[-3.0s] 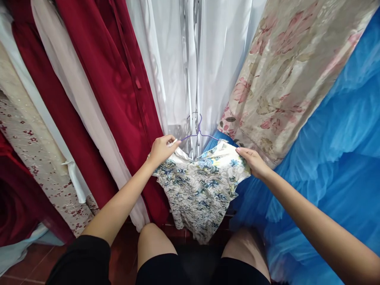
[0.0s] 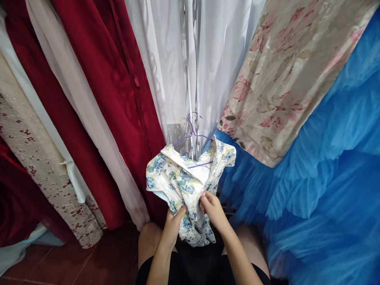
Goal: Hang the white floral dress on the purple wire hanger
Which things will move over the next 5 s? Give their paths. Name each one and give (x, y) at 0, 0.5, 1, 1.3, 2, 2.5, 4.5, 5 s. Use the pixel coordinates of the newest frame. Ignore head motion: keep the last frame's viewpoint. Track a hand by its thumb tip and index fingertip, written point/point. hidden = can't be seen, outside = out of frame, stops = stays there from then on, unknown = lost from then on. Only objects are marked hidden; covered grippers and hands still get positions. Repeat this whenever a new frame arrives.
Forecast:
white floral dress: (190, 186) (193, 183) (192, 184) (191, 189) (204, 178) (209, 213) (198, 174) (152, 228)
purple wire hanger: (194, 146) (194, 146) (194, 146) (194, 146) (194, 146) (194, 146) (186, 134) (154, 175)
left hand: (184, 204)/(181, 196) (201, 212)/(202, 213) (190, 213)/(192, 216) (187, 160)/(190, 152) (171, 165)/(174, 168) (217, 175)/(219, 176) (171, 137)/(166, 143) (184, 139)/(189, 161)
right hand: (200, 196)/(204, 204) (198, 206)/(202, 214) (195, 146)/(194, 151) (194, 152)/(195, 158) (196, 181)/(197, 187) (204, 193)/(204, 194) (224, 128)/(220, 136) (204, 167)/(202, 167)

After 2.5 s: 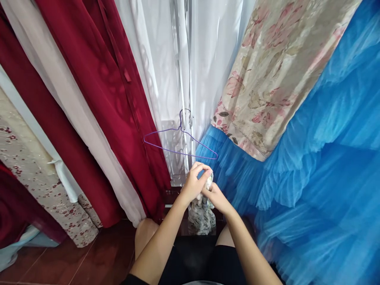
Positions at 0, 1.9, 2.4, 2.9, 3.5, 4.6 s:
white floral dress: (202, 207) (191, 170) (145, 223) (194, 174) (194, 182) (193, 181)
purple wire hanger: (180, 141) (178, 131) (143, 172) (200, 129) (191, 142) (191, 142)
left hand: (209, 170)/(212, 171) (164, 134)/(160, 140) (177, 136)/(182, 157) unknown
right hand: (198, 188)/(197, 189) (216, 124)/(212, 132) (196, 162)/(195, 163) (237, 144)/(235, 147) (221, 184)/(221, 187) (201, 194)/(204, 209)

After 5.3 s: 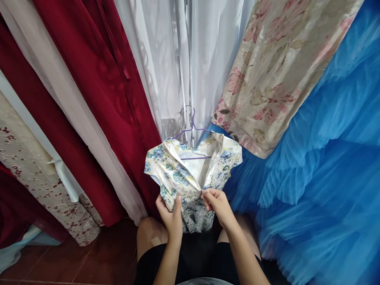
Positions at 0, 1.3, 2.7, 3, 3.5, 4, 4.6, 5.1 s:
white floral dress: (194, 179) (195, 175) (205, 177) (207, 179) (214, 206) (212, 221) (189, 190) (178, 178)
left hand: (181, 198)/(169, 190) (192, 148)/(194, 146) (170, 163)/(170, 161) (188, 171)/(187, 168) (215, 184)/(216, 180) (209, 204)/(212, 205) (157, 175)/(157, 172) (166, 144)/(168, 143)
right hand: (202, 190)/(202, 200) (198, 146)/(199, 154) (189, 178)/(193, 185) (210, 181)/(212, 189) (212, 191)/(215, 205) (213, 197)/(214, 200) (209, 176)/(203, 168) (204, 167)/(196, 167)

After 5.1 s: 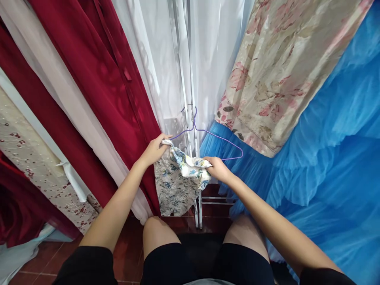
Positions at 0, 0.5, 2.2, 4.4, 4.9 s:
white floral dress: (180, 178) (202, 180) (193, 172) hidden (194, 178)
left hand: (168, 144)/(170, 143) (172, 149)/(176, 150) (147, 152)/(153, 153) unknown
right hand: (208, 166)/(200, 167) (233, 151)/(239, 134) (236, 135)/(220, 143) (226, 223)/(216, 224) (197, 184)/(200, 192)

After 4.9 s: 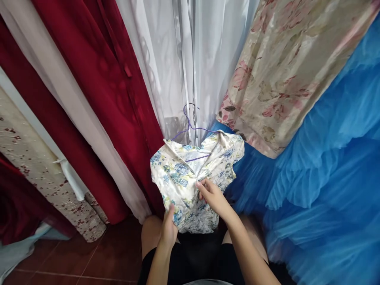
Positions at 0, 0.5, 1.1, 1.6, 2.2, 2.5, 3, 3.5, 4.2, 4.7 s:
white floral dress: (195, 178) (197, 179) (197, 174) (190, 177) (194, 167) (192, 171) (204, 198) (205, 216) (219, 179) (191, 184)
left hand: (171, 202)/(174, 195) (164, 203)/(160, 203) (201, 198)/(203, 202) (192, 188)/(193, 187) (169, 133)/(171, 134) (145, 157)/(145, 160) (178, 181)/(179, 182) (207, 204)/(208, 181) (187, 177)/(181, 184) (162, 171)/(157, 176)
right hand: (197, 184)/(200, 192) (212, 190)/(216, 203) (208, 179)/(213, 185) (199, 140)/(200, 147) (200, 159)/(197, 163) (197, 169)/(194, 173) (217, 206)/(217, 211) (211, 201)/(209, 207) (243, 142)/(240, 138) (207, 142)/(207, 144)

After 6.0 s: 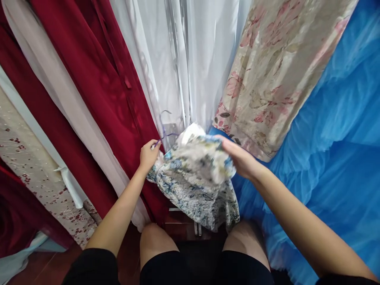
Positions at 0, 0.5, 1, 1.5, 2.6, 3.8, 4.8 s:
white floral dress: (197, 174) (134, 229) (192, 174) (192, 185) (196, 177) (193, 176) (205, 171)
purple wire hanger: (170, 142) (161, 181) (194, 136) (194, 143) stops
left hand: (160, 142)/(161, 144) (203, 157)/(202, 156) (160, 166)/(170, 164) (179, 191)/(174, 184) (173, 198)/(165, 197) (195, 197)/(198, 194) (156, 155)/(157, 160)
right hand: (220, 143)/(204, 144) (204, 167)/(199, 175) (235, 141)/(230, 145) (239, 168)/(240, 165) (204, 199)/(203, 203) (200, 152)/(198, 154) (197, 177)/(201, 182)

